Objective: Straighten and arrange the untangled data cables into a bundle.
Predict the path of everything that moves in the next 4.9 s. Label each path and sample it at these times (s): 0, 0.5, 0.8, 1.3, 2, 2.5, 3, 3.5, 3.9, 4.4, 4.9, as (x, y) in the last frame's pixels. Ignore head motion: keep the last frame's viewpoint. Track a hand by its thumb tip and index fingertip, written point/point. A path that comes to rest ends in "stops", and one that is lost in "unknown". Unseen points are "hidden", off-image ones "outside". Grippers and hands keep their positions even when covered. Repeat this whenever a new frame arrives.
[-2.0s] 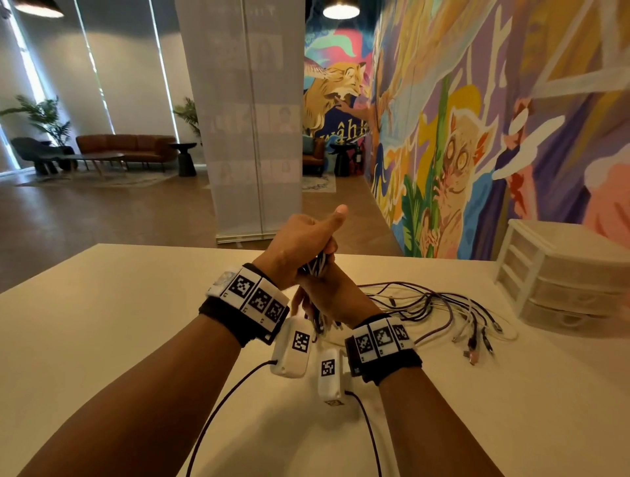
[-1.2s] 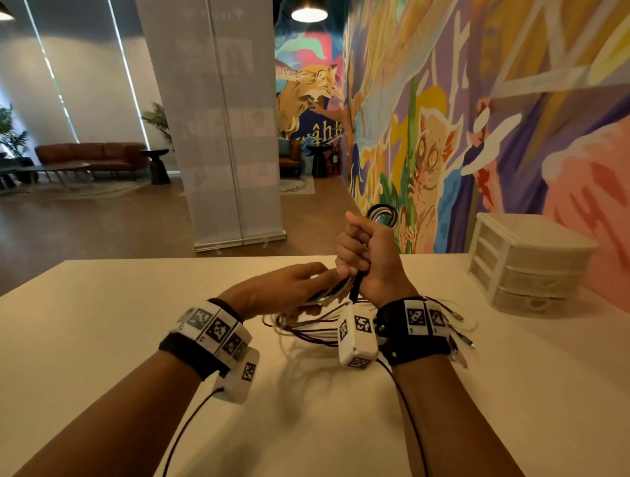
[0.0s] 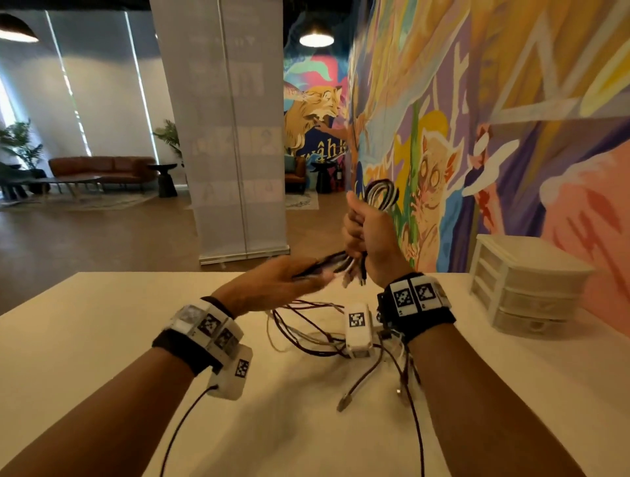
bundle of black and white data cables: (352, 256) (321, 231) (342, 198) (352, 306) (356, 308) (354, 312) (362, 307) (348, 309) (324, 316) (335, 312) (334, 315)
left hand: (334, 272)/(326, 284) (291, 209)/(259, 228) (301, 185)/(278, 206) (343, 316)/(334, 321) (338, 302)/(332, 328) (328, 304)/(315, 329) (324, 310)/(315, 329) (325, 306)/(308, 318) (338, 276)/(323, 284) (328, 289)/(350, 266) (335, 288)/(352, 283)
right hand: (351, 194)/(365, 221) (329, 171)/(340, 200) (344, 132)/(320, 164) (366, 255)/(369, 280) (368, 256)/(367, 281) (378, 256)/(368, 283) (387, 252)/(369, 275) (333, 261)/(352, 274) (299, 290)/(309, 312) (326, 332)/(324, 312) (321, 335)/(322, 317)

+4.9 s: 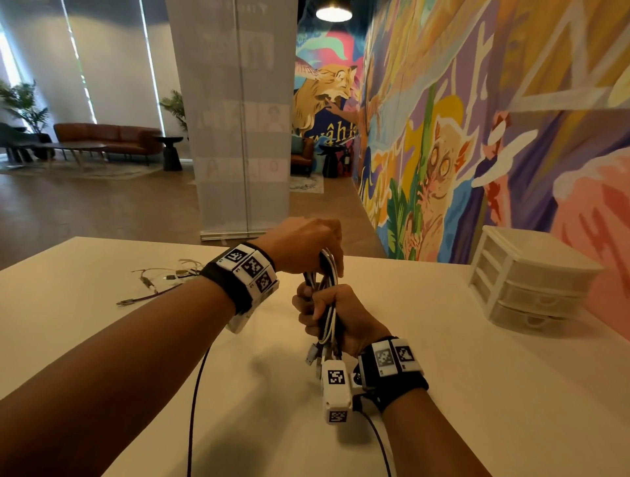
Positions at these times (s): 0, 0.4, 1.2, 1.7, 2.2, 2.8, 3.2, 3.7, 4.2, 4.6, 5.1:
bundle of black and white data cables: (327, 295) (324, 300) (320, 295) (316, 290) (321, 288) (314, 288) (327, 279) (335, 276) (335, 288) (331, 295) (322, 310)
left hand: (330, 268)/(348, 265) (334, 271)/(352, 267) (317, 269)/(313, 267) (311, 283)/(306, 278) (314, 286)/(319, 275) (308, 282)/(303, 282) (312, 246)/(306, 263) (314, 239)/(328, 269) (323, 257)/(315, 299) (318, 263)/(320, 255) (323, 281)/(335, 257)
right hand: (312, 314)/(314, 296) (293, 302)/(309, 301) (297, 298)/(290, 303) (299, 298)/(293, 308) (296, 304)/(307, 310) (290, 304)/(293, 319) (314, 274)/(318, 298) (353, 243)/(341, 282) (345, 247)/(316, 293) (322, 263)/(317, 287) (302, 296)/(301, 306)

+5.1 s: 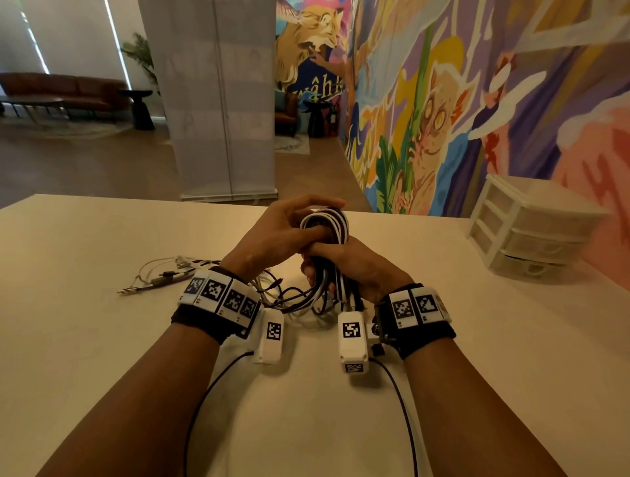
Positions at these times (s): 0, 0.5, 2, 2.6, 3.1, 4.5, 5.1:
bundle of black and white data cables: (325, 261) (322, 236) (398, 238) (400, 236) (382, 237) (354, 231) (326, 244)
left hand: (325, 229)/(338, 203) (336, 176)/(349, 173) (237, 231)/(215, 237) (409, 207)/(393, 211) (340, 245)/(328, 260) (352, 227)/(354, 222) (350, 217)/(336, 214)
right hand: (302, 246)/(302, 258) (288, 224)/(290, 232) (423, 203)/(418, 194) (413, 194)/(403, 189) (390, 208)/(387, 205) (376, 172)/(334, 222) (300, 242)/(304, 239)

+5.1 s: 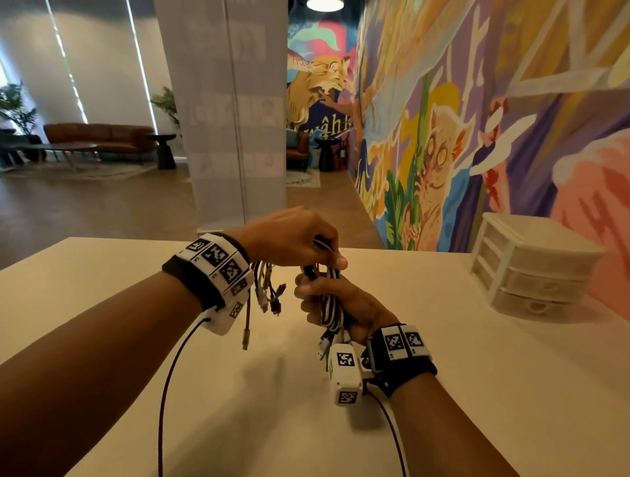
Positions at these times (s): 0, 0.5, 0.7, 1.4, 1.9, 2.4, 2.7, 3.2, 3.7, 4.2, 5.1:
bundle of black and white data cables: (323, 287) (323, 290) (320, 294) (327, 288) (325, 292) (331, 280) (336, 279) (316, 279) (328, 287) (327, 292) (323, 297)
left hand: (345, 262)/(333, 259) (323, 267)/(348, 254) (328, 265)/(358, 259) (314, 268)/(335, 259) (320, 269)/(330, 251) (307, 240)/(306, 258) (317, 240)/(326, 257) (294, 247)/(301, 271) (312, 256)/(315, 289) (318, 252)/(310, 237) (333, 250)/(347, 248)
right hand: (298, 287)/(303, 283) (315, 300)/(306, 286) (308, 305)/(303, 291) (304, 286)/(300, 298) (314, 303)/(315, 309) (315, 270)/(324, 291) (329, 249)/(334, 281) (320, 245)/(301, 271) (307, 256)/(305, 283) (316, 266)/(310, 278) (294, 275)/(303, 280)

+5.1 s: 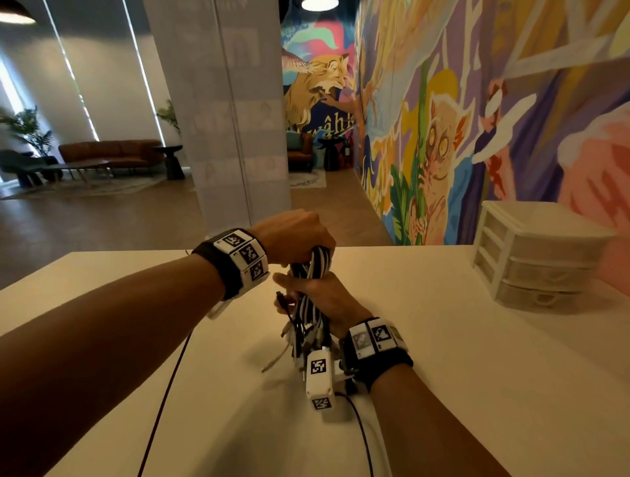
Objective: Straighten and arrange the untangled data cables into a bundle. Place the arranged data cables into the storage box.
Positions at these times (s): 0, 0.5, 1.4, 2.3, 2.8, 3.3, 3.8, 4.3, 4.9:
bundle of black and white data cables: (310, 300) (333, 285) (338, 277) (303, 284) (320, 284) (323, 283) (335, 286) (501, 300) (563, 288)
left hand: (318, 250)/(335, 248) (338, 272)/(321, 235) (303, 265)/(309, 284) (289, 260)/(281, 277) (314, 241)/(312, 241) (320, 255)/(318, 248) (332, 259)/(317, 243) (458, 265)/(446, 263) (487, 250)/(536, 214)
right hand: (278, 278)/(288, 283) (330, 252)/(315, 248) (334, 249)/(327, 255) (265, 285)/(277, 285) (298, 290)/(306, 285) (293, 285)/(299, 282) (310, 275)/(304, 268) (484, 328)/(477, 308) (547, 314)/(570, 248)

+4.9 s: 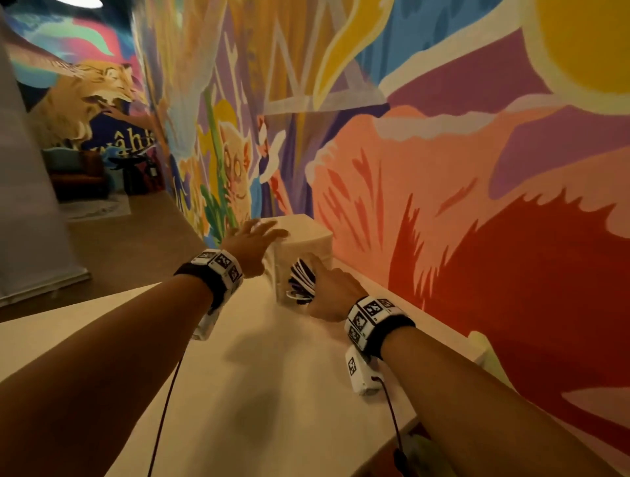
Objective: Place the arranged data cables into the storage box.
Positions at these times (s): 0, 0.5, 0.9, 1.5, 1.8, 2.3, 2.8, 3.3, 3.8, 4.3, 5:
bundle of black and white data cables: (305, 282) (320, 278) (349, 285) (322, 244) (322, 251) (318, 253) (318, 255) (336, 249) (338, 253) (333, 254) (323, 255)
left hand: (256, 264)/(284, 227) (288, 240)/(288, 234) (306, 249)/(297, 230) (302, 243)/(297, 230) (295, 246)/(293, 234) (295, 250)/(296, 237) (316, 240)/(300, 225) (313, 241)/(297, 233) (310, 238)/(298, 229) (304, 228)/(296, 231) (300, 265)/(297, 230)
right hand: (298, 306)/(305, 250) (316, 299)/(321, 252) (358, 310)/(347, 275) (329, 260)/(339, 254) (336, 263)/(343, 258) (333, 267)/(338, 262) (327, 260)/(330, 256) (328, 261)/(334, 256) (328, 256)/(335, 259) (326, 239)/(340, 246) (289, 268)/(320, 253)

